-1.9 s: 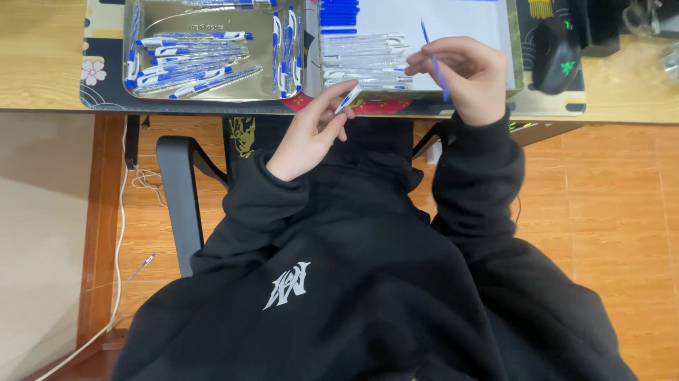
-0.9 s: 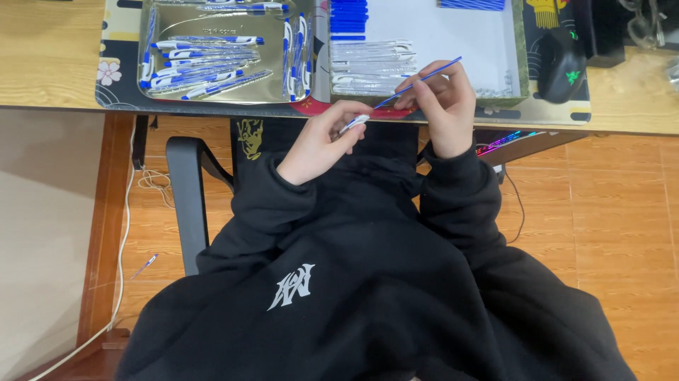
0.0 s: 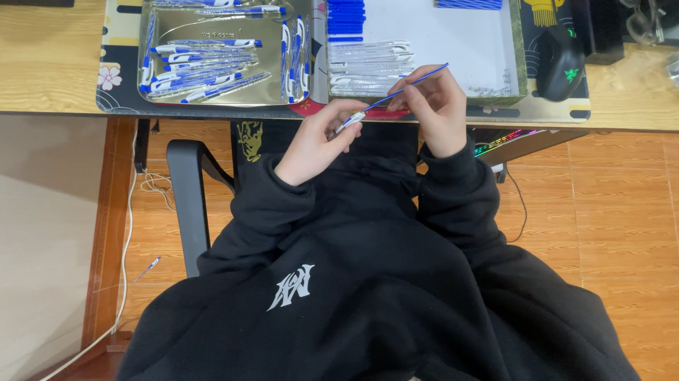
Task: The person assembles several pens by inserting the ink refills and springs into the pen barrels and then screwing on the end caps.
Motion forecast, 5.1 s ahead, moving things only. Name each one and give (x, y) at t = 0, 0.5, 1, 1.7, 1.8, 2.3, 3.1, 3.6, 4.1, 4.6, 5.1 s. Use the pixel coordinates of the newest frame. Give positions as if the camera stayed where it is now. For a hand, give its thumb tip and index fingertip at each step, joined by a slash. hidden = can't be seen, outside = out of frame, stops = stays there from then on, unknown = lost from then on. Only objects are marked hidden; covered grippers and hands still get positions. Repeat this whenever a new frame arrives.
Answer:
clear pen barrel with white clip: (348, 123) (347, 122) (347, 120) (345, 113) (345, 115) (343, 117) (333, 118) (338, 128) stops
blue pen end cap: hidden hidden hidden hidden hidden hidden (384, 68) (385, 113) (380, 117) (377, 119) (369, 119)
left hand: (359, 126)/(366, 108) (358, 124)/(366, 106) (359, 124)/(367, 105) (355, 116)/(359, 104) (356, 118)/(361, 104) (355, 121)/(361, 105) (347, 116)/(355, 99) (358, 123)/(363, 116) stops
right hand: (407, 85)/(407, 82) (415, 79)/(406, 82) (418, 77)/(408, 81) (396, 38)/(383, 35) (386, 25)/(378, 27) (348, 37)/(349, 30) (385, 82)/(382, 71) (387, 117)/(388, 109) (379, 117)/(377, 114) (376, 121)/(371, 119) (382, 113)/(378, 108)

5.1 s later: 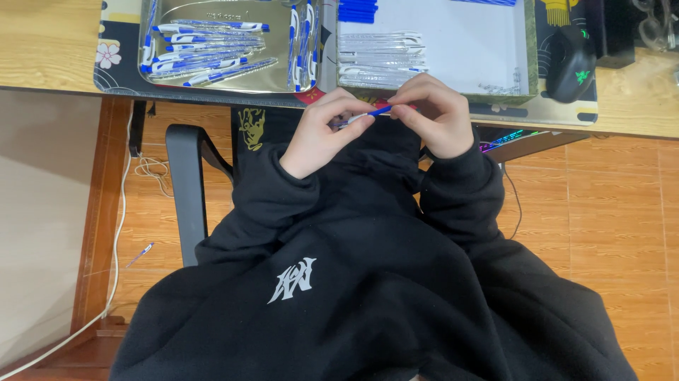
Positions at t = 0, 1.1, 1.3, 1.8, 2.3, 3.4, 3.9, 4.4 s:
clear pen barrel with white clip: (349, 121) (348, 121) (348, 121) (337, 109) (324, 116) (322, 122) stops
blue pen end cap: (380, 111) (374, 112) (372, 114) (352, 95) hidden hidden hidden hidden
black computer mouse: (571, 66) (571, 66) (571, 66) (571, 66) (567, 48) (557, 41) stops
left hand: (371, 118)/(376, 109) (369, 118)/(375, 108) (370, 119)/(375, 108) (354, 104)/(355, 93) (316, 80)/(337, 114) (308, 80)/(320, 100) (312, 75)/(324, 95) (310, 71)/(316, 97)
right hand: (394, 106)/(390, 100) (379, 114)/(379, 110) (380, 116)/(378, 110) (568, 42)/(548, 44) (549, 58)/(578, 27) (542, 51)/(556, 28) (532, 50)/(549, 29) (536, 50)/(563, 21)

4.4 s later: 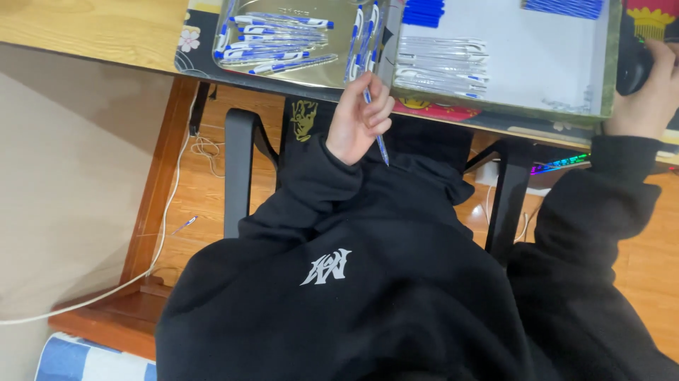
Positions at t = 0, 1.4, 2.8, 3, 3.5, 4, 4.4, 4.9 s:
clear pen barrel with white clip: (376, 125) (370, 122) (298, 40) (304, 24) (346, 43) (341, 39) (348, 48) (348, 48)
assembled blue and white pen: (293, 65) (293, 65) (293, 65) (293, 65) (293, 65) (293, 65) (293, 65) (309, 53)
left hand: (369, 74)/(371, 99) (368, 74)/(362, 105) (277, 33)/(286, 18) (296, 36)/(295, 25) (335, 58)/(331, 49) (338, 57)/(334, 43) (312, 52)/(312, 45) (305, 54)/(306, 45)
right hand: (611, 72)/(648, 42) (623, 82)/(654, 48) (626, 80)/(654, 46) (626, 81)/(653, 47) (621, 85)/(653, 46) stops

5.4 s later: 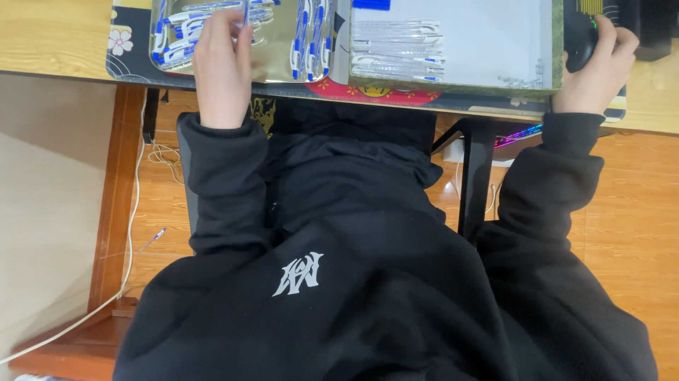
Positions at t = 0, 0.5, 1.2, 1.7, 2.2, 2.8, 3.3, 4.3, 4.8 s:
assembled blue and white pen: (246, 15) (283, 51) (284, 42) (289, 41) (289, 41) (289, 41) hidden hidden hidden
assembled blue and white pen: hidden hidden hidden hidden (226, 48) (251, 19) (261, 25) (284, 37) (281, 36)
left hand: (248, 30)/(244, 22) (279, 54)/(284, 44) (283, 49)/(292, 26) (247, 19)/(259, 8) (239, 40)/(239, 36) (254, 13)/(259, 8) (283, 15)/(283, 9) (283, 24)/(277, 46) (232, 16)/(231, 27)

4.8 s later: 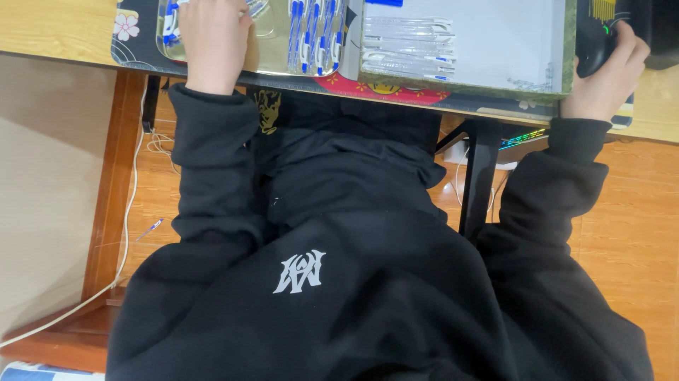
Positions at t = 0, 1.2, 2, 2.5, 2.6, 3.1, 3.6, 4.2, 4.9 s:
black computer mouse: (594, 44) (596, 45) (595, 45) (595, 45) (594, 45) (593, 44) (593, 46) (593, 45) (613, 41)
assembled blue and white pen: hidden (241, 35) (247, 49) (253, 53) (253, 53) (272, 47) (262, 46) (265, 13) (278, 16)
left hand: (242, 6)/(242, 18) (227, 31)/(231, 29) (234, 26)/(219, 31) (262, 22)/(242, 29) (251, 16)/(235, 27) (274, 34)/(270, 47) (248, 37)/(259, 38) (256, 21)/(255, 20) (317, 27)/(312, 14)
right hand: (581, 62)/(617, 25) (582, 62)/(618, 26) (582, 59)/(614, 27) (582, 61)/(613, 27) (582, 61)/(612, 28) (579, 62)/(610, 28) (580, 61)/(609, 30) (580, 59)/(609, 29) (605, 46)/(633, 24)

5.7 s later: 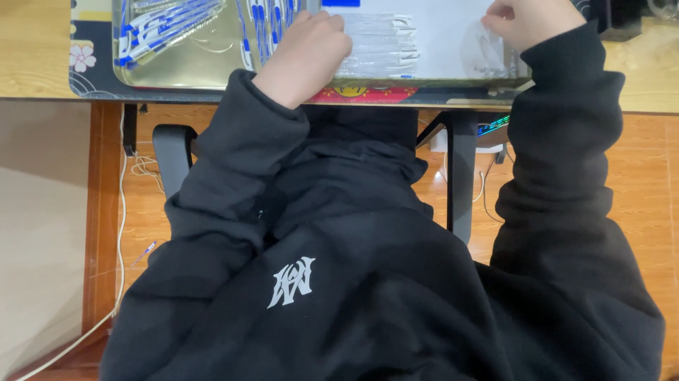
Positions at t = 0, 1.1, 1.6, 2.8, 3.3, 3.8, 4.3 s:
clear pen barrel with white clip: hidden (351, 27) (306, 50) (358, 106) (353, 101) (351, 100) (356, 101)
small metal spring: hidden hidden hidden (398, 85) (385, 95) hidden hidden
left hand: (334, 48)/(334, 59) (339, 42)/(347, 29) (298, 91)/(300, 46) (356, 121)/(364, 101) (354, 111)/(356, 98) (352, 108)/(353, 96) (357, 111)/(359, 101)
right hand: (488, 19)/(496, 21) (496, 50)/(518, 54) (507, 56)/(530, 61) (406, 73)/(410, 67) (376, 98)/(379, 89) (416, 18)/(409, 12) (449, 2)/outside

